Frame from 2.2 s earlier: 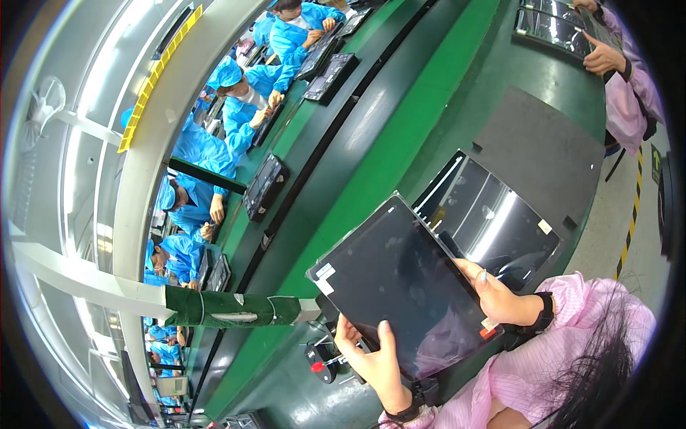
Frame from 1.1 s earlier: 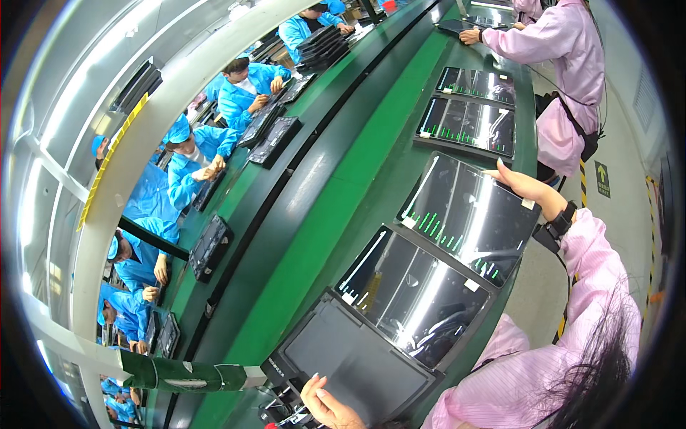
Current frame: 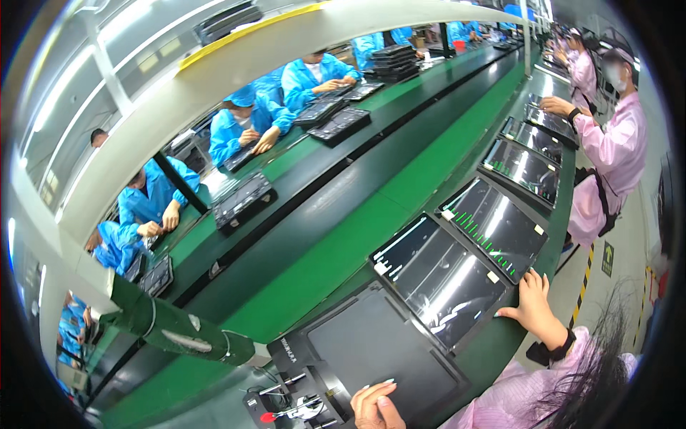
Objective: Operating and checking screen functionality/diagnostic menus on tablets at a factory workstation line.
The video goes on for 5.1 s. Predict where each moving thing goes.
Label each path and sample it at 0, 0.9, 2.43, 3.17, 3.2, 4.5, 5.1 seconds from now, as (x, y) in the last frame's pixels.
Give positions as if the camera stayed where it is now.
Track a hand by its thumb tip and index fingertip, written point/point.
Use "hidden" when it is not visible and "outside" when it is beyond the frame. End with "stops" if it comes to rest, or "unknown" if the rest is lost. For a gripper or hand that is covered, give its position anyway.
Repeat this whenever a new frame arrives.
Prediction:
black tablet with green test menu: (494, 228) (386, 164) (294, 243) stops
black tablet with test menu: (439, 281) (337, 204) (240, 280) stops
black foam tray: (468, 253) (364, 187) (272, 262) stops
black tablet with green and red test menu: (522, 169) (522, 169) (481, 252) (438, 300) (438, 300) (402, 285) (402, 300)
black tablet with green test menu: (533, 139) (533, 139) (526, 190) (502, 231) (503, 231) (501, 246) (501, 246)
black foam tray: (526, 153) (526, 153) (500, 216) (469, 257) (469, 257) (467, 270) (467, 270)
left hand: (380, 393)/(388, 385) (363, 385)/(372, 379) (362, 397)/(367, 388) (369, 394)/(370, 385) (369, 394)/(370, 385) (383, 375)/(378, 380) (397, 370)/(395, 367)
right hand: (499, 317)/(522, 276) (426, 177)/(431, 170) (507, 219)/(506, 228) (471, 272)/(468, 286) (468, 275)/(466, 289) (461, 258)/(434, 268) (461, 257)/(438, 269)

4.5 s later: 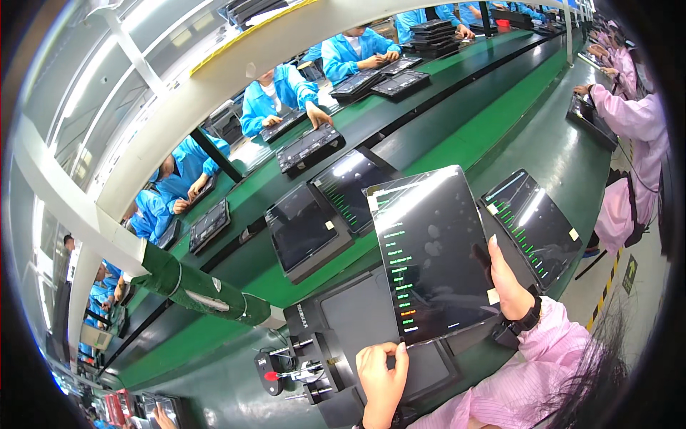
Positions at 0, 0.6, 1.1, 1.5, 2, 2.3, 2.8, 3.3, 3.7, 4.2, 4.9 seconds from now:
black tablet with green and red test menu: (432, 255) (430, 272) (431, 279) (437, 287) (407, 321) (384, 334) (379, 338) (391, 336) stops
red-handled toggle clamp lever: (271, 376) (271, 376) (271, 376) (271, 376) (273, 374) (271, 374) (277, 376) (282, 375) (296, 370) stops
left hand: (402, 346)/(396, 351) (416, 343)/(415, 339) (468, 335)/(463, 313) (377, 343)/(370, 341) (287, 362)/(268, 355) (288, 364)/(269, 355) (290, 364)/(267, 356) (307, 364)/(274, 349) (327, 360)/(307, 342) stops
right hand: (492, 234)/(464, 242) (492, 234)/(469, 246) (488, 242)/(459, 257) (493, 248)/(463, 259) (448, 296)/(437, 308) (428, 307)/(417, 298) (434, 304)/(420, 295) (430, 319)/(426, 298) (431, 313)/(427, 297) stops

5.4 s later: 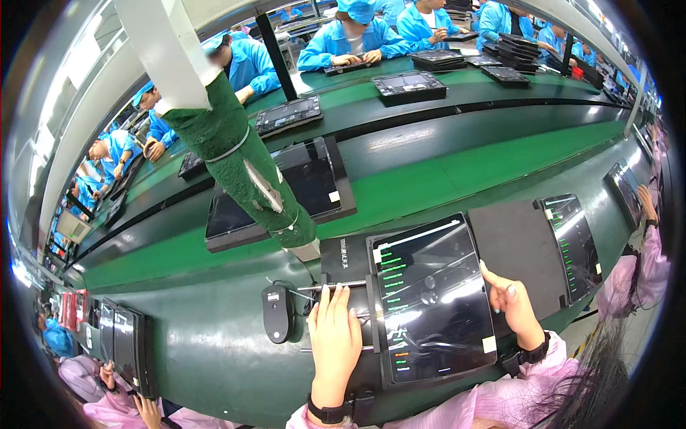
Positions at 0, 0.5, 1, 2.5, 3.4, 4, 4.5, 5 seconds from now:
black tablet with green and red test menu: (434, 299) (445, 291) (514, 271) (512, 260) stops
black tablet with green test menu: (571, 247) (571, 247) (571, 247) (571, 247) (577, 239) (471, 253) (478, 251) (483, 248)
left hand: (351, 312)/(346, 291) (350, 314)/(343, 292) (346, 316)/(339, 293) (349, 313)/(340, 293) (349, 312)/(347, 298) (423, 333)/(426, 343) (434, 328)/(439, 328) (476, 324)/(474, 305)
right hand: (511, 285)/(482, 264) (481, 314)/(484, 274) (557, 257)/(552, 246) (610, 253)/(597, 256) (614, 226)/(598, 226) (538, 246)/(511, 242) (541, 243)/(517, 244) (547, 244)/(517, 240)

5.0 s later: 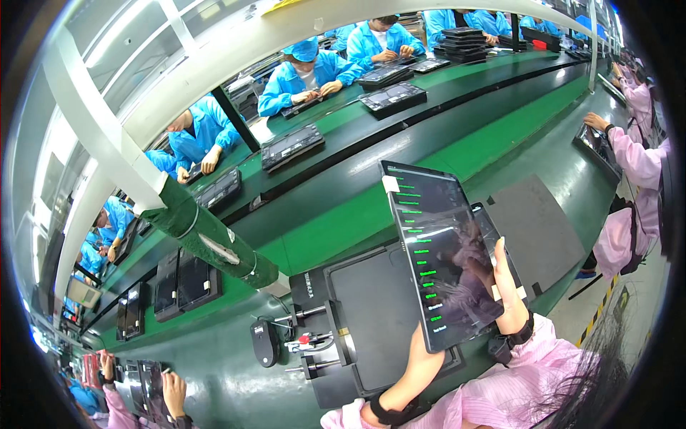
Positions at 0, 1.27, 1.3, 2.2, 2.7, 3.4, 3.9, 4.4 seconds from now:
black tablet with green test menu: (442, 255) (399, 306) (397, 306) (379, 318) (375, 317) (378, 319) stops
red-handled toggle clamp lever: (304, 339) (266, 344) (267, 344) (262, 345) (262, 345) (262, 344) (262, 344) (288, 342)
left hand: (443, 330)/(439, 312) (266, 343)/(259, 335) (267, 343)/(260, 335) (278, 342)/(261, 331) (279, 343)/(260, 332) (279, 343)/(261, 333) (278, 344)/(261, 332) (315, 341)/(307, 323)
right hand: (502, 239)/(476, 239) (460, 286)/(452, 260) (458, 285)/(451, 260) (436, 311)/(434, 286) (428, 325)/(438, 276) (445, 295)/(435, 286) (432, 296)/(437, 291) (436, 298)/(441, 292)

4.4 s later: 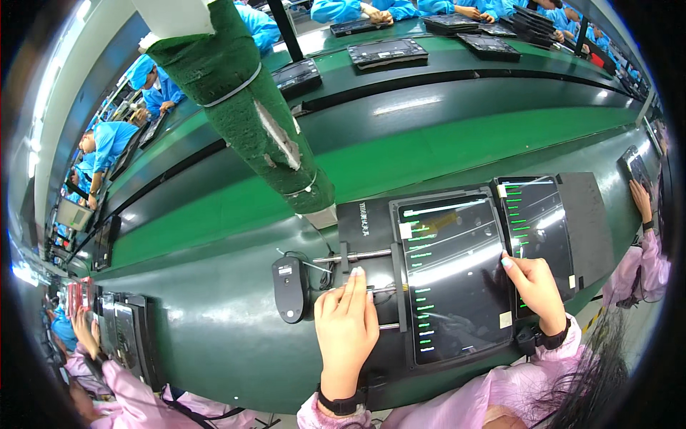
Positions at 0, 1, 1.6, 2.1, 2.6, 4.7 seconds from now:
left hand: (366, 295)/(362, 271) (367, 294)/(363, 275) (369, 294)/(365, 275) (340, 295)/(333, 277) (357, 298)/(356, 276) (367, 295)/(365, 283)
right hand: (507, 265)/(506, 259) (508, 272)/(507, 259) (435, 271)/(415, 255) (441, 279)/(416, 265) (436, 283)/(412, 266) (471, 254)/(469, 217)

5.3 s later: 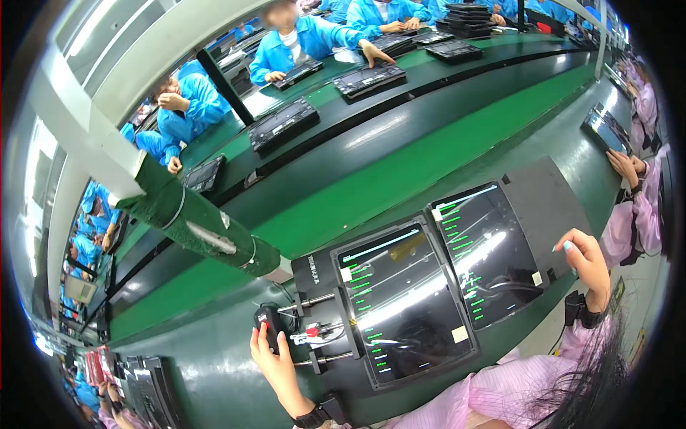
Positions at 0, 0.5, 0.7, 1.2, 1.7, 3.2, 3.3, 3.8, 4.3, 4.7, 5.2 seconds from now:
black tablet with green and red test menu: (488, 254) (488, 254) (488, 254) (488, 254) (488, 254) (488, 254) (488, 254) (488, 254) (488, 248) (455, 187) (411, 130)
black tablet with green test menu: (403, 304) (403, 304) (403, 304) (402, 303) (404, 298) (553, 221) (552, 221) (549, 218) (554, 212) (519, 149) (473, 101)
black foam tray: (525, 234) (525, 234) (525, 234) (525, 234) (525, 234) (525, 234) (525, 234) (525, 234) (530, 221) (492, 161) (446, 113)
red-handled toggle clamp lever: (312, 332) (312, 332) (306, 335) (266, 340) stops
left hand: (280, 337)/(263, 326) (309, 342)/(292, 319) (315, 335)/(308, 323) (251, 340)/(241, 329) (256, 340)/(252, 329) (477, 340)/(489, 328) (474, 341)/(486, 327) (453, 350)/(472, 345) (404, 379)/(437, 347) (379, 377)/(406, 346) (434, 382)/(458, 357)
right hand: (564, 243)/(560, 249) (496, 311)/(491, 299) (467, 339)/(458, 317) (448, 316)/(456, 297) (444, 321)/(438, 313) (594, 199)/(576, 212) (594, 200)/(577, 212) (614, 204)/(608, 208) (524, 308)/(555, 280) (500, 229)/(526, 217) (475, 173)/(487, 172)

